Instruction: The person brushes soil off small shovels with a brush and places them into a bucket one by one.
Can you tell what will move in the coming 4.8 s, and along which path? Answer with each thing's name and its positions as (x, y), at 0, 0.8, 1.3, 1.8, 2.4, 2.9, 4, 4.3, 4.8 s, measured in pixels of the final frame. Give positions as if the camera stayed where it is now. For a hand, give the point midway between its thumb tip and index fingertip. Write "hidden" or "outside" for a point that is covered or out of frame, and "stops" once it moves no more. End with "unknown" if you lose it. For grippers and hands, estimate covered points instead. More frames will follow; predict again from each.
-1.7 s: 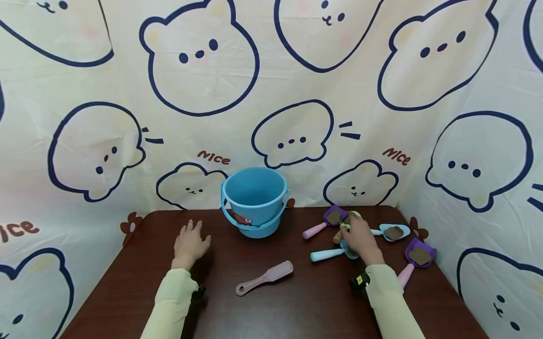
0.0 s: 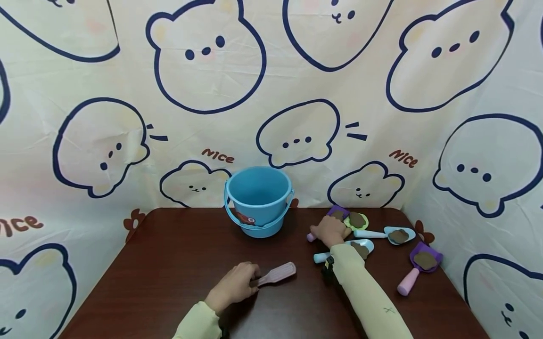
pink brush: (270, 277) (269, 276) (269, 273) (271, 269) (273, 261) (279, 250) (289, 244) (289, 247) (288, 248)
purple shovel with pink handle: (333, 217) (330, 218) (326, 219) (319, 220) (315, 225) (311, 235) (299, 249) stops
brown clump of soil: (338, 215) (330, 213) (324, 212) (316, 212) (311, 217) (304, 227) (284, 237) stops
left hand: (253, 286) (250, 283) (253, 281) (257, 276) (260, 267) (266, 257) (278, 253) stops
right hand: (313, 231) (318, 234) (319, 234) (316, 234) (315, 241) (314, 247) (301, 262) stops

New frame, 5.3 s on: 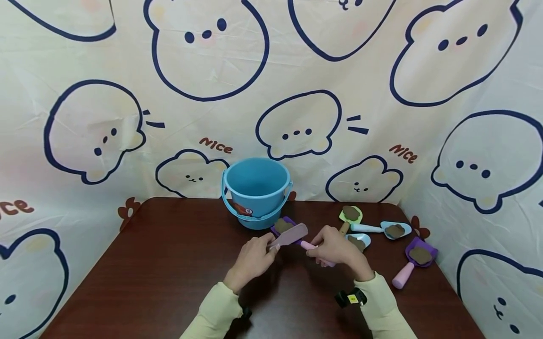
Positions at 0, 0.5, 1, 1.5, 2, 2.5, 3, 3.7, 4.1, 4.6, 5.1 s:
pink brush: (283, 239) (274, 234) (272, 233) (274, 231) (285, 235) (288, 239) (286, 239) (279, 234) (273, 231) (268, 229) (266, 229)
brown clump of soil: (283, 226) (273, 223) (273, 222) (276, 234) (280, 248) stops
left hand: (272, 247) (263, 244) (260, 242) (262, 242) (273, 246) (276, 248) (273, 247) (266, 244) (262, 240) (257, 240) (255, 240)

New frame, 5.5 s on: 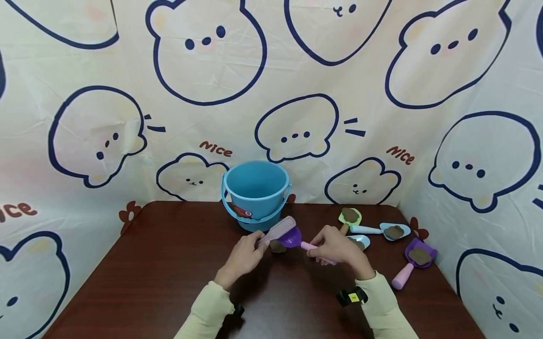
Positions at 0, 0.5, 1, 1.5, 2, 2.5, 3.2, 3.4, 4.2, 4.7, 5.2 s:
pink brush: (273, 234) (288, 241) (284, 240) (282, 240) (275, 236) (268, 232) (264, 229) (264, 228) (268, 226) (271, 227) (276, 232)
purple shovel with pink handle: (300, 243) (297, 244) (297, 242) (299, 243) (301, 241) (304, 242) (310, 239) (310, 239) (303, 236) (300, 239) (298, 234)
left hand: (263, 243) (276, 250) (275, 248) (271, 248) (264, 245) (259, 242) (254, 239) (253, 238) (257, 238) (260, 239) (266, 242)
right hand: (302, 252) (298, 253) (300, 252) (303, 253) (305, 250) (308, 249) (315, 245) (316, 245) (305, 241) (305, 243) (300, 241)

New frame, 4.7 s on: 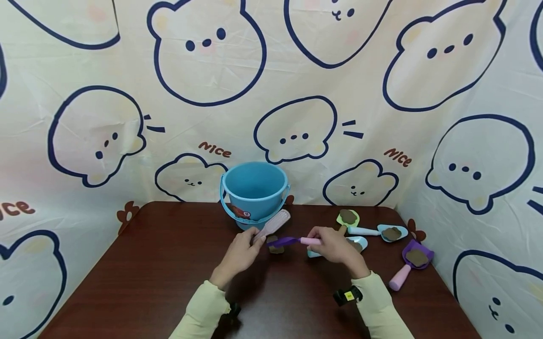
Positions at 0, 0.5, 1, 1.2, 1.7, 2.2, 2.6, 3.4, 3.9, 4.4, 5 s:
pink brush: (269, 228) (275, 232) (279, 235) (280, 235) (278, 235) (271, 233) (266, 231) (267, 228) (276, 232) (277, 234) (271, 232)
purple shovel with pink handle: (299, 240) (296, 235) (295, 235) (294, 235) (296, 234) (299, 232) (302, 230) (302, 230) (300, 232) (295, 234) (300, 231)
left hand: (259, 240) (264, 243) (269, 245) (270, 245) (267, 246) (262, 245) (255, 243) (255, 241) (264, 245) (265, 246) (261, 245)

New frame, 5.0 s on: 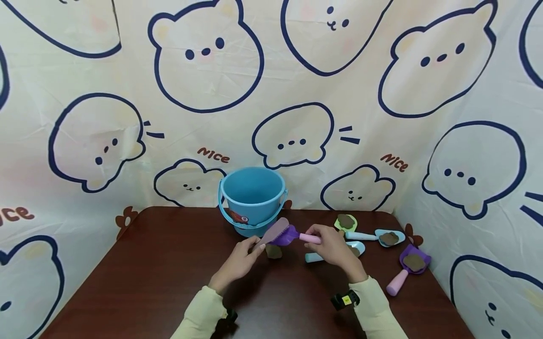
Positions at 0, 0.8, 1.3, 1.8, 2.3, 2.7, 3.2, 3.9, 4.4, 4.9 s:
pink brush: (269, 236) (264, 234) (267, 235) (278, 237) (273, 235) (269, 233) (263, 232) (258, 230) (253, 231) (249, 233)
purple shovel with pink handle: (298, 235) (302, 235) (298, 236) (294, 238) (298, 235) (300, 234) (301, 233) (303, 232) (305, 230) (304, 225)
left hand: (259, 249) (254, 248) (256, 247) (268, 248) (264, 247) (259, 246) (253, 244) (247, 242) (243, 242) (239, 244)

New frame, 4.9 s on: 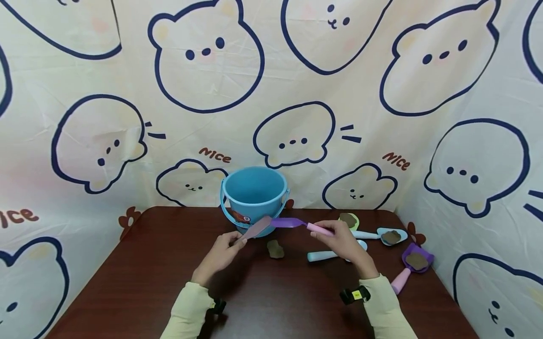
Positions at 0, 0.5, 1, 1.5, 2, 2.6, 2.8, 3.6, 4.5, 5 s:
purple shovel with pink handle: (305, 224) (302, 209) (290, 185) (276, 179) (269, 188) (269, 193) (272, 192) (274, 186) stops
right hand: (307, 231) (304, 217) (292, 194) (276, 183) (269, 187) (265, 189) (264, 190) (264, 189) (301, 188) (310, 218)

